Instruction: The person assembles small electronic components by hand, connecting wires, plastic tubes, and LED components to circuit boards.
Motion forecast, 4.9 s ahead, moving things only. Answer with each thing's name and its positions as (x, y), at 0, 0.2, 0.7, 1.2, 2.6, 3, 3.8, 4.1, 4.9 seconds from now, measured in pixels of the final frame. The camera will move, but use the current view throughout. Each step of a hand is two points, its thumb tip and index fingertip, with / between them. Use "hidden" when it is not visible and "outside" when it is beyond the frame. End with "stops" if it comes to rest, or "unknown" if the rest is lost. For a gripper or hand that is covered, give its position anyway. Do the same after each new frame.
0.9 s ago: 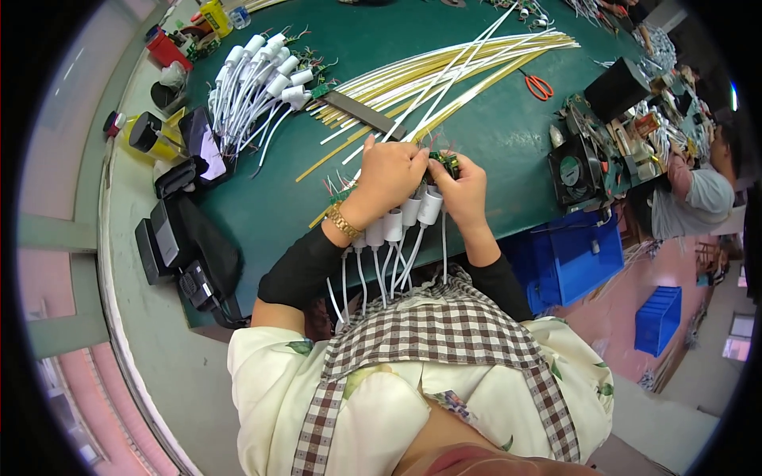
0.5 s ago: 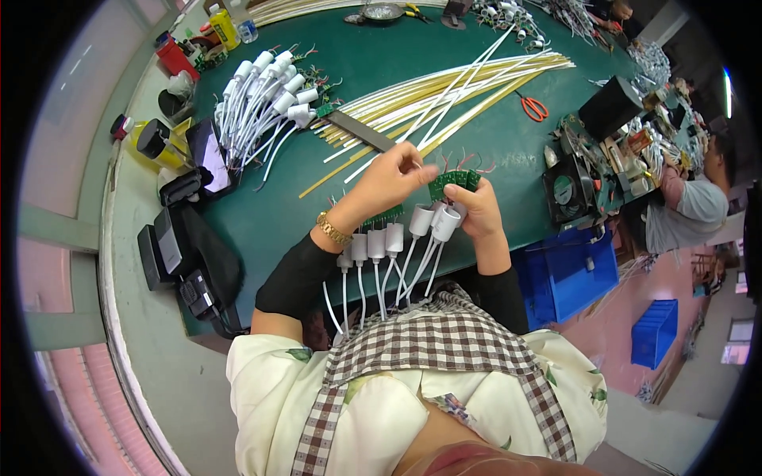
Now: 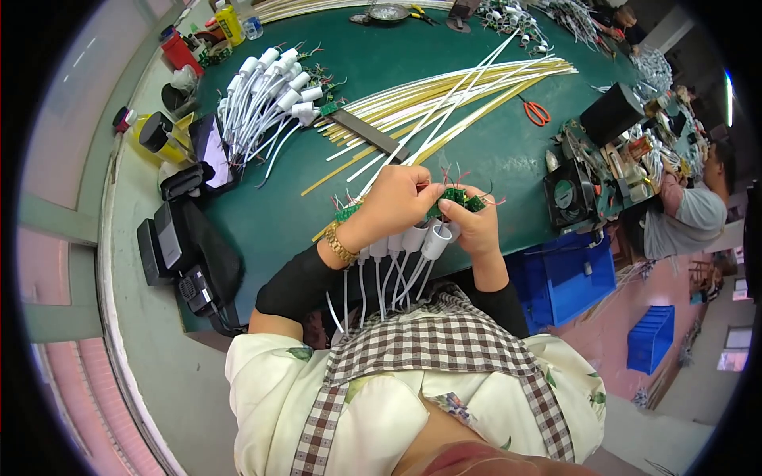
bunch of white lamp sockets with wired circuit boards: (438, 223) (434, 224) (466, 208) (388, 131) (309, 95) stops
green circuit board strip with white lamp sockets: (371, 238) (371, 238) (371, 238) (371, 238) (382, 219) (380, 223) (395, 248) (402, 245) (418, 250)
left hand: (440, 188)/(420, 198) (439, 183)/(419, 194) (456, 198)/(443, 159) (367, 153)/(355, 138) (365, 212)/(354, 199) (365, 205)/(357, 196) (398, 235)/(402, 215) (400, 227)/(400, 206) (414, 230)/(421, 215)
right hand: (443, 202)/(440, 191) (434, 200)/(433, 187) (478, 185)/(474, 166) (445, 242)/(442, 174) (425, 213)/(426, 197) (425, 203)/(406, 200) (419, 212)/(414, 216) (420, 224)/(412, 225) (425, 233)/(422, 232)

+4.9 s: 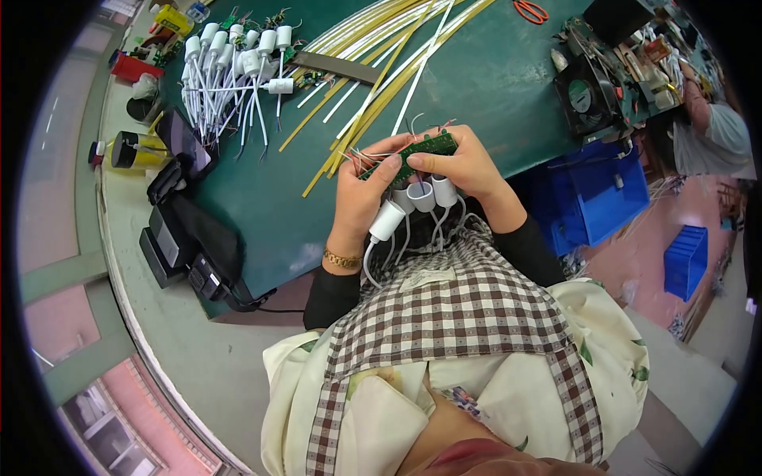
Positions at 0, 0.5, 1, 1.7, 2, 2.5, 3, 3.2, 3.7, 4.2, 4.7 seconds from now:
green circuit board strip with white lamp sockets: (413, 178) (421, 175) (420, 174) (429, 164) (424, 168) (429, 181) (429, 172) (437, 165) (396, 138) (214, 43) (213, 35)
left hand: (399, 157)/(406, 138) (388, 144)/(410, 135) (397, 151)/(407, 134) (408, 132)/(421, 124) (409, 138)/(411, 124) (408, 165)/(390, 184) (424, 169)/(400, 171) (420, 187)/(399, 142) (380, 181)/(371, 146) (234, 59)/(200, 54) (285, 80)/(282, 50)
right hand: (412, 158)/(410, 158) (414, 162)/(407, 142) (410, 162)/(410, 159) (422, 155)/(413, 136) (403, 162)/(402, 143) (413, 178)/(414, 164) (420, 161)/(416, 127) (427, 150)/(427, 117) (429, 141)/(411, 108) (386, 182)/(380, 174) (385, 177)/(380, 171)

